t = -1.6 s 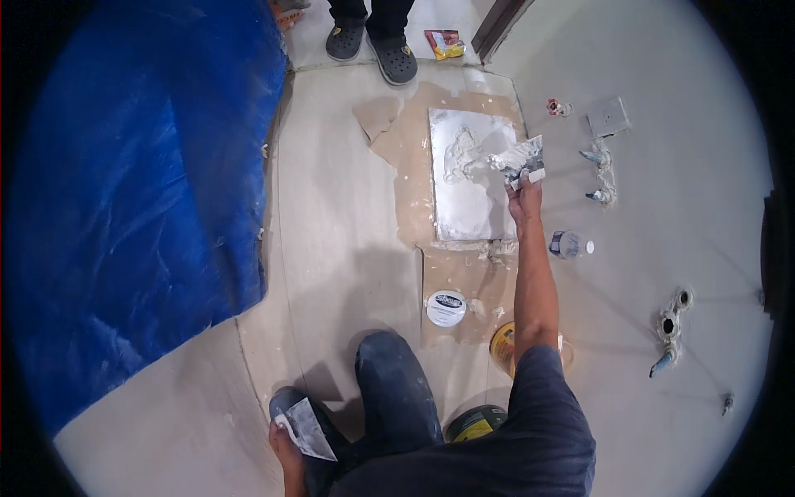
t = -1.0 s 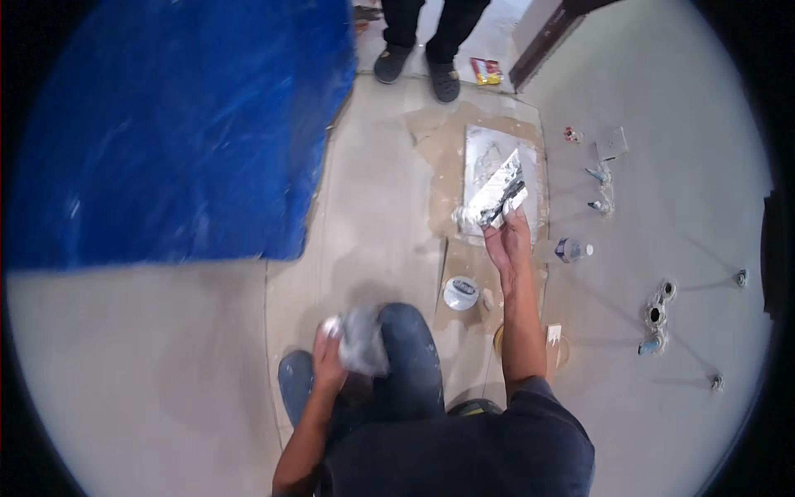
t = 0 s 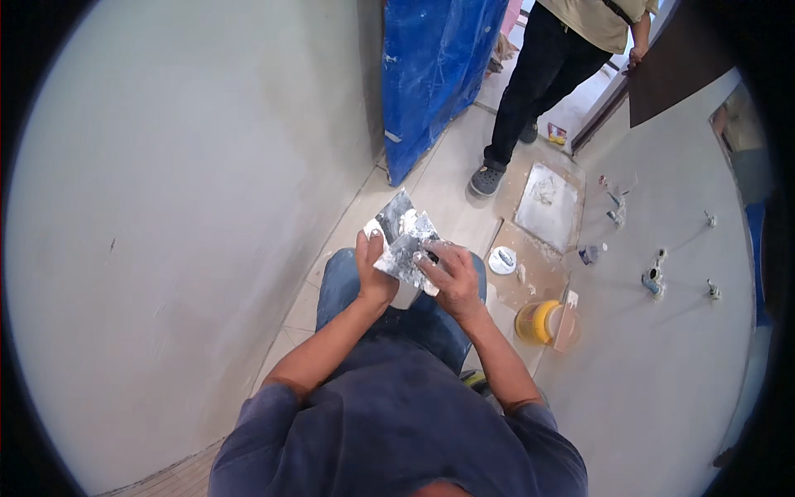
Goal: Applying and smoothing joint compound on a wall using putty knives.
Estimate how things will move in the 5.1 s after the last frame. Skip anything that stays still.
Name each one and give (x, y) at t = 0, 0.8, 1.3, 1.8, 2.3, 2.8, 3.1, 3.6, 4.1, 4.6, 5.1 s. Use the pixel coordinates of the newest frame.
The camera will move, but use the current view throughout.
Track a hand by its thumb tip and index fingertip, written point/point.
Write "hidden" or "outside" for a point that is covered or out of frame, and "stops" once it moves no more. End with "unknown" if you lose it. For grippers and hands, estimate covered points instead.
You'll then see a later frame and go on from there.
compound-smeared steel putty knife: (411, 258) (428, 216) (412, 213) (367, 231) (387, 221) (356, 231) (346, 233) (325, 202) (350, 231) (327, 182) (346, 230)
dark wide steel putty knife: (394, 220) (394, 264) (357, 223) (243, 222) (109, 227) (96, 286) (73, 320) (85, 312) (89, 329) (98, 301) (90, 292)
left hand: (376, 226)/(386, 221) (374, 242)/(385, 233) (345, 198)/(352, 198) (357, 181)/(356, 186) (88, 258)/(85, 243) (80, 296)/(65, 291) (72, 313)/(52, 322) (77, 311)/(52, 317) (64, 332)/(50, 334) (66, 310)/(56, 307) (75, 293)/(60, 292)
right hand: (430, 268)/(418, 254) (435, 222)/(424, 208) (424, 221)/(422, 205) (373, 230)/(374, 216) (397, 217)/(388, 210) (361, 228)/(362, 223) (349, 228)/(347, 226) (323, 207)/(332, 208) (352, 225)/(352, 228) (325, 196)/(329, 188) (346, 225)/(346, 226)

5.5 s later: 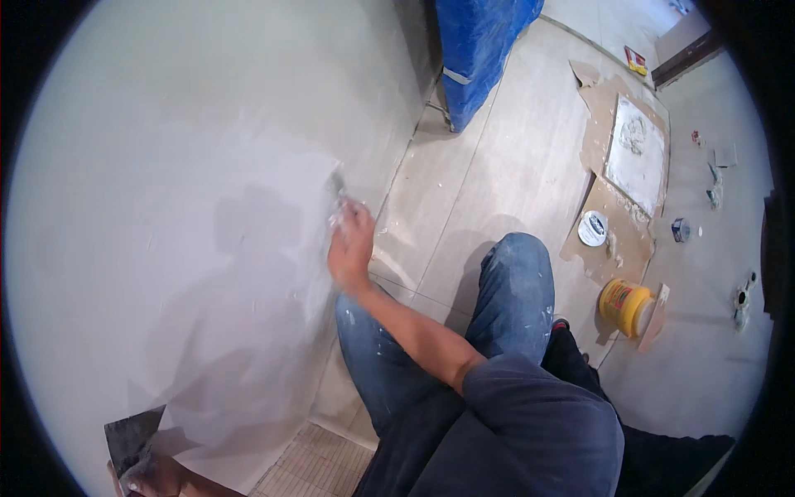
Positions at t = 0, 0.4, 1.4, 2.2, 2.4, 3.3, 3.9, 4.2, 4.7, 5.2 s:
compound-smeared steel putty knife: (338, 199) (396, 203) (359, 187) (362, 214) (340, 255) (239, 226) (251, 285) (408, 210) (384, 202) (326, 166)
dark wide steel putty knife: (133, 439) (130, 430) (132, 432) (130, 424) (129, 418) (133, 402) (135, 407) (132, 390) (132, 398) (132, 415)
left hand: (120, 472)/(108, 457) (118, 462)/(107, 456) (120, 470)/(112, 457) (120, 464)/(105, 453) (118, 459)/(103, 451) (120, 447)/(107, 429) (122, 446)/(113, 428) (121, 446)/(106, 428) (122, 453)/(104, 435) (124, 443)/(117, 427)
right hand: (353, 219)/(354, 196) (396, 198)/(399, 198) (355, 198)/(362, 186) (358, 219)/(362, 209) (352, 257)/(358, 237) (267, 264)/(251, 222) (277, 298)/(254, 279) (409, 213)/(407, 208) (387, 194)/(383, 192) (334, 141)/(320, 139)

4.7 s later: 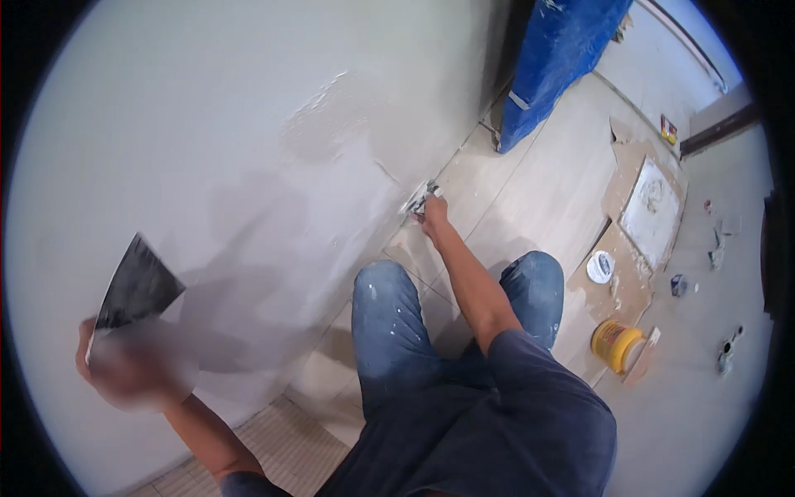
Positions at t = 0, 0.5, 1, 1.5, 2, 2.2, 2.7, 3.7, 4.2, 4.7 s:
compound-smeared steel putty knife: (421, 198) (404, 137) outside (330, 21) (340, 126) (351, 198) (379, 172) (366, 69) outside outside
dark wide steel putty knife: (137, 288) (145, 287) (127, 302) (142, 354) (153, 360) (153, 357) (151, 350) (156, 353) (158, 342) (158, 345)
left hand: (98, 345)/(83, 320) (113, 322)/(111, 303) (109, 325)/(111, 312) (121, 384)/(128, 369) (133, 393)/(138, 382) (134, 389)/(139, 378) (130, 381)/(138, 366) (134, 385)/(138, 373) (138, 371)/(138, 365) (136, 372)/(141, 368)
right hand: (426, 191)/(422, 189) (419, 118)/(405, 114) unknown

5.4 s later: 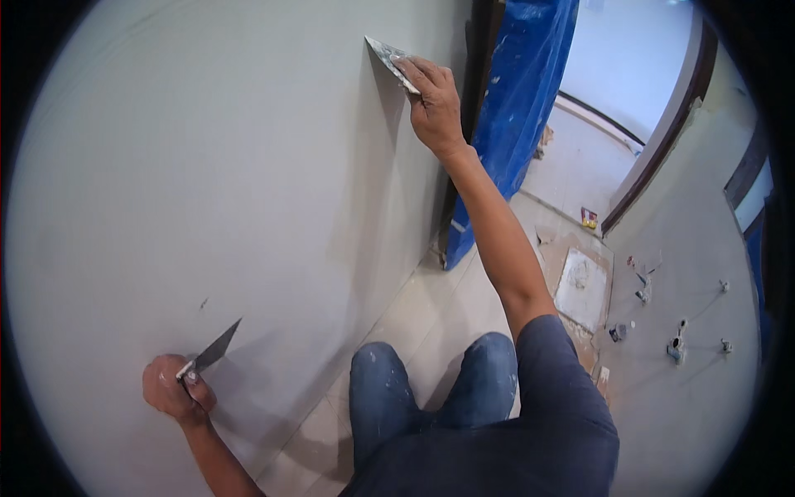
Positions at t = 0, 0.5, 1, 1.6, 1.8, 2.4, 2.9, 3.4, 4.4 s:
compound-smeared steel putty knife: (393, 63) (373, 303) (418, 253) (404, 151) (373, 123) (394, 208) (390, 305) (379, 191) (324, 280)
dark wide steel putty knife: (214, 349) (204, 354) (202, 350) (206, 353) (209, 352) (197, 361) (200, 356) (210, 348) (207, 352)
right hand: (417, 89)/(403, 67) (387, 309)/(387, 293) (417, 250)/(418, 248) (414, 140)/(414, 139) (387, 128)/(389, 115) (416, 226)/(397, 206) (387, 306)/(385, 299) (387, 182)/(380, 179) (349, 283)/(327, 266)

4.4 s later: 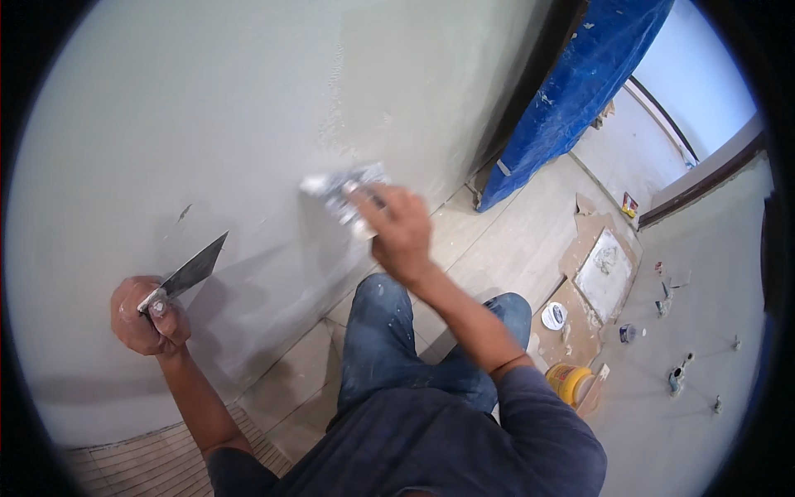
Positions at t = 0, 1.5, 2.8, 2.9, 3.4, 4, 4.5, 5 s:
compound-smeared steel putty knife: (347, 195) (363, 230) (385, 183) (378, 147) (385, 38) (365, 233) (385, 228) (451, 310)
dark wide steel putty knife: (190, 271) (179, 271) (193, 269) (192, 269) (194, 282) (196, 275) (199, 290) (393, 264)
left hand: (149, 293)/(154, 290) (137, 295)/(149, 284) (151, 290)/(149, 278) (155, 290)/(152, 279) (159, 316)/(152, 285) (155, 307)/(151, 290) (157, 316)/(156, 299) (364, 252)/(378, 245)
right hand: (376, 204)/(353, 179) (361, 235)/(369, 223) (394, 166)/(386, 164) (384, 125)/(375, 124) outside (371, 251)/(369, 223) (376, 234)/(380, 224) (442, 320)/(448, 296)

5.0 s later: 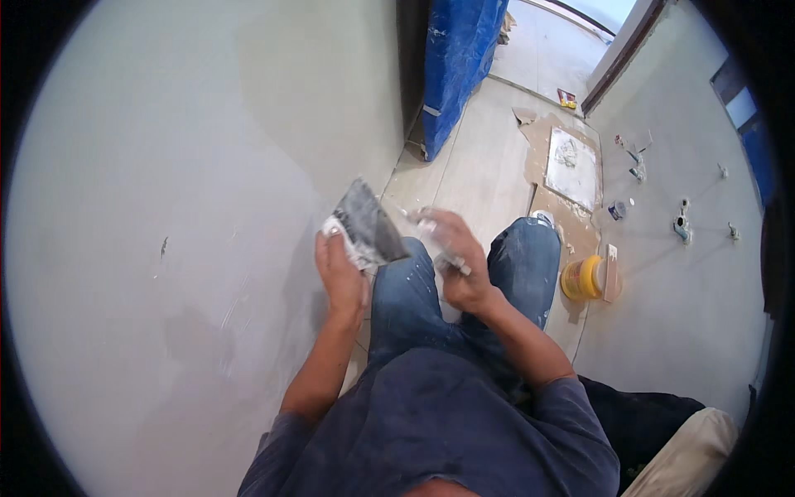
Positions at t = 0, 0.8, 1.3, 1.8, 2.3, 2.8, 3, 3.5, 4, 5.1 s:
compound-smeared steel putty knife: (429, 236) (449, 189) (425, 155) (381, 225) (358, 223) (363, 244) (354, 234) (360, 242) (335, 218) (349, 247)
dark wide steel putty knife: (364, 227) (415, 235) (379, 185) (209, 283) (175, 442) (177, 440) (179, 438) (190, 443) (201, 461) (189, 458)
left hand: (333, 228)/(343, 218) (398, 210)/(412, 201) (350, 167)/(360, 165) (214, 281)/(202, 281) (176, 472)/(170, 462) (168, 452)/(176, 475) (180, 471)/(176, 473) (183, 470)/(176, 465) (187, 472)/(178, 467) (180, 462)/(169, 458)
right hand: (427, 250)/(419, 223) (468, 159)/(453, 164) (451, 183)/(426, 170) (393, 227)/(384, 217) (360, 225)/(362, 218) (368, 231)/(365, 228) (355, 223)/(351, 218) (358, 250)/(362, 238) (332, 229)/(337, 213) (350, 237)/(345, 242)

